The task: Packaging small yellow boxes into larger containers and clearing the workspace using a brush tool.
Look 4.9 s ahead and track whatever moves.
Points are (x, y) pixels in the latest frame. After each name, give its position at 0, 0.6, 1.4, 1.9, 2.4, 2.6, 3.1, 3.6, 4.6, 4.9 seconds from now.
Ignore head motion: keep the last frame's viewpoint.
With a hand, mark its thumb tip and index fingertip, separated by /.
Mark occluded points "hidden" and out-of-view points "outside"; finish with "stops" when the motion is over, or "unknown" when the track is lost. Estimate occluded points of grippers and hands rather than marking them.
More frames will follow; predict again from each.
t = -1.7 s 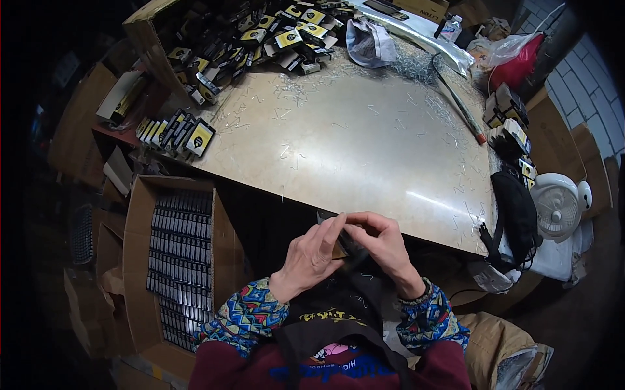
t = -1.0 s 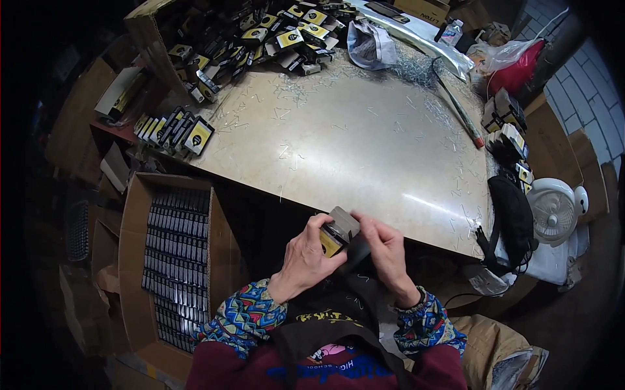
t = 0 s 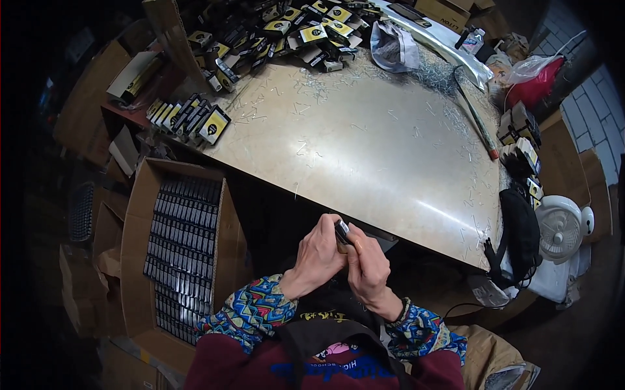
small yellow and black box: (343, 234) (363, 173) (278, 135) (233, 118) stops
small yellow and black box: hidden hidden hidden (364, 90) (382, 104) (383, 110) (292, 212) (330, 280) (327, 266) (334, 261)
left hand: (350, 243)/(336, 222) (357, 179)/(354, 155) (310, 75)/(310, 67) (342, 121)/(357, 103) (399, 129)/(391, 112) (381, 127)/(380, 111) (290, 191)/(298, 185) (326, 279)/(332, 273) (336, 271)/(326, 245) (343, 275)/(335, 235)
right hand: (351, 242)/(352, 230) (380, 191)/(380, 172) (341, 82)/(342, 71) (398, 160)/(395, 141) (398, 157)/(406, 139) (395, 176)/(400, 155) (389, 183)/(394, 159) (351, 242)/(364, 214) (346, 266)/(345, 256) (347, 263)/(344, 252)

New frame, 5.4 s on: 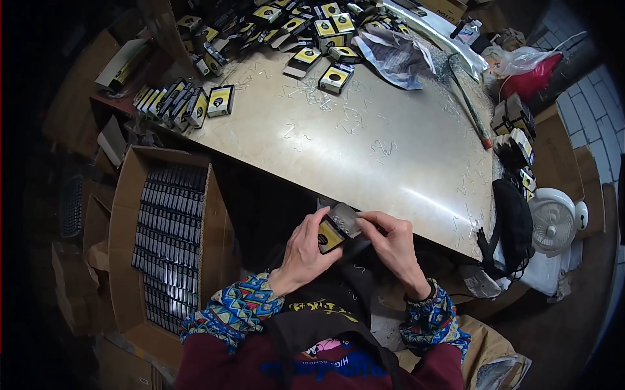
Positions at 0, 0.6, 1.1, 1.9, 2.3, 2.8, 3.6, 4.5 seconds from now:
small yellow and black box: (336, 229) (340, 227) (342, 229) (323, 220) (265, 186) (206, 93) (208, 104) (208, 104)
small yellow and black box: (335, 78) (335, 78) (335, 78) (335, 78) (335, 78) (335, 78) (340, 75) (259, 212)
left hand: (336, 248)/(323, 206) (346, 250)/(331, 207) (349, 248)/(337, 205) (328, 226)/(317, 206) (272, 191)/(252, 166) (208, 98)/(196, 89) (348, 82)/(333, 78) (249, 196)/(262, 193)
right hand: (360, 225)/(360, 215) (350, 227)/(359, 194) (351, 235)/(352, 220) (331, 223)/(330, 212) (277, 167)/(272, 158) (220, 131)/(228, 85) (445, 135)/(459, 130) (338, 136)/(336, 114)

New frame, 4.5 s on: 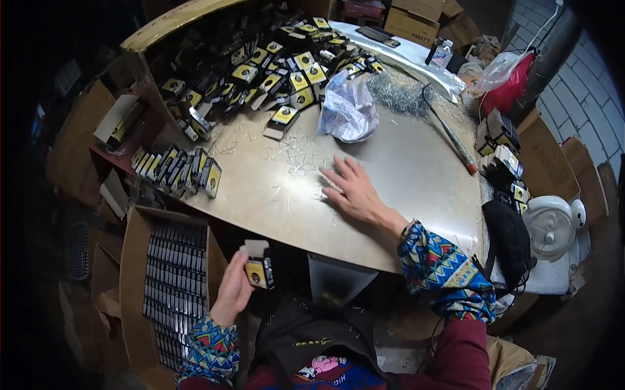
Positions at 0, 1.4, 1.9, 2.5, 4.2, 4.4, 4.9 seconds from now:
small yellow and black box: (258, 268) (316, 308) (295, 302) (306, 284) (326, 276) (323, 273) (318, 276)
left hand: (247, 254)/(258, 250) (326, 322)/(313, 299) (310, 312)/(286, 281) (324, 289)/(306, 257) (337, 286)/(320, 250) (335, 286)/(321, 253) (328, 280)/(310, 253)
right hand: (323, 190)/(319, 168) (330, 320)/(317, 307) (331, 297)/(327, 287) (339, 277)/(331, 273) (334, 281)/(331, 268) (337, 273)/(338, 259) (328, 274)/(326, 264)

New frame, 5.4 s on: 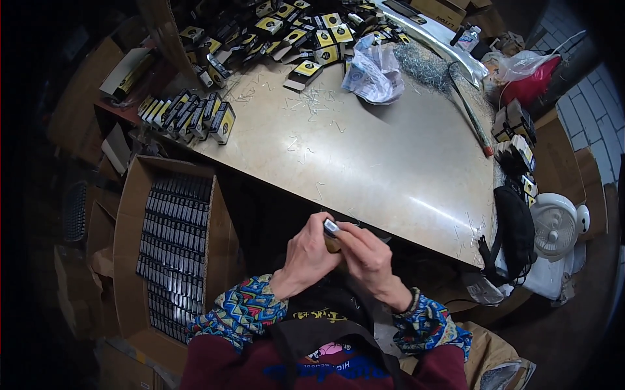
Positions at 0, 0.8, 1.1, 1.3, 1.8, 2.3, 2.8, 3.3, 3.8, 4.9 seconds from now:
small yellow and black box: (332, 235) (235, 116) (235, 116) (235, 116) (235, 116) (235, 116) (235, 116) hidden hidden hidden
crumpled white paper: (373, 71) (373, 71) (379, 50) (372, 17) (410, 60) (413, 125) (375, 123) (425, 32) (440, 2) (368, 4)
hand rake with red-tipped handle: (470, 114) (470, 114) (464, 111) (462, 113) (486, 190) (512, 162) (508, 139) (550, 133) (500, 105) (505, 90)
tangled clump of metal pins: (425, 68) (425, 68) (425, 68) (425, 68) (445, 118) (454, 149) (419, 144) (466, 64) (435, 60) (426, 46)
left hand: (341, 246)/(326, 213) (341, 109)/(326, 93) (362, 35)/(352, 37) (362, 6)/(358, 1) (408, 85)/(412, 75) (417, 122)/(415, 107) (372, 123)/(375, 109) (416, 13)/(416, 12) outside outside
right hand: (344, 241)/(339, 230) (433, 147)/(436, 139) (473, 145)/(479, 132) (471, 150)/(474, 135) (505, 233)/(509, 212) (546, 154)/(541, 155) (497, 103)/(493, 116) (578, 133)/(569, 128) (511, 74)/(504, 81) (543, 76)/(533, 77)

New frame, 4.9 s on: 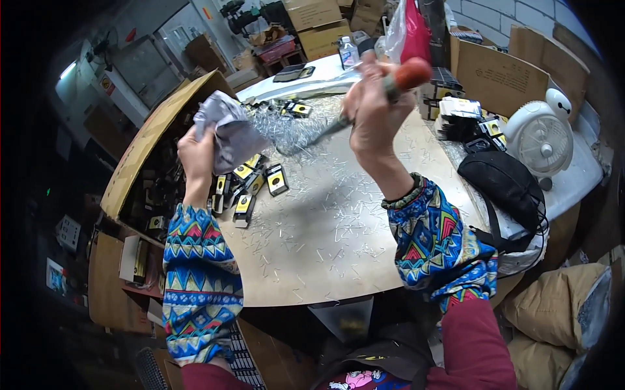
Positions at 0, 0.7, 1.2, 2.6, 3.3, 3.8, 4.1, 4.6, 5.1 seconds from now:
small yellow and black box: (276, 180) (276, 180) (276, 180) (276, 180) (276, 180) (276, 180) (276, 180) (272, 178) (287, 282)
crumpled white paper: (230, 132) (233, 126) (254, 117) (256, 116) (273, 123) (292, 123) (286, 133) stops
hand rake with red-tipped handle: (344, 121) (349, 101) (345, 98) (335, 112) (337, 111) (339, 89) (359, 110) (361, 126) (361, 126)
tangled clump of metal pins: (285, 131) (287, 119) (309, 117) (315, 127) (303, 157) hidden hidden hidden hidden
left hand: (210, 126)/(212, 125) (220, 123)/(215, 118) (240, 111)/(237, 109) (240, 111)/(237, 107) (261, 118)/(259, 116) (283, 119)/(279, 118) (273, 137)/(260, 131) (279, 190)/(267, 176) (280, 267)/(285, 262)
right hand: (364, 58)/(362, 69) (365, 31)/(368, 45) (359, 14)/(362, 33) (346, 51)/(350, 68) (324, 45)/(329, 54) (368, 44)/(360, 45) (384, 83)/(384, 87) (348, 199)/(336, 188) (367, 246)/(361, 225)

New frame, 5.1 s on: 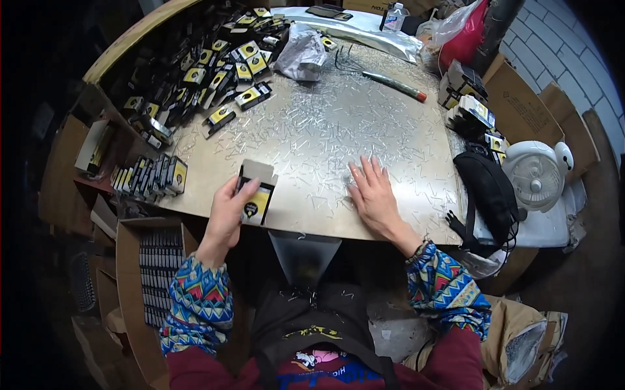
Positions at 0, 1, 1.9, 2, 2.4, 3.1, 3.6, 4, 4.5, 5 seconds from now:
small yellow and black box: (256, 198) (303, 297) (289, 287) (292, 283) (295, 274) (301, 272) (294, 270) (290, 266) stops
left hand: (253, 179)/(258, 178) (300, 286)/(301, 281) (307, 297)/(280, 269) (309, 295)/(287, 268) (312, 290)/(297, 261) (316, 289)/(294, 254) (305, 273)/(288, 253) (302, 266)/(285, 251) (310, 266)/(291, 249) (309, 266)/(287, 247)
right hand: (346, 191)/(347, 168) (307, 254)/(293, 236) (300, 295)/(294, 278) (300, 288)/(301, 262) (308, 277)/(309, 247) (309, 268)/(309, 246) (305, 271)/(305, 258) (300, 270)/(296, 262) (300, 258)/(299, 248) (306, 262)/(305, 251)

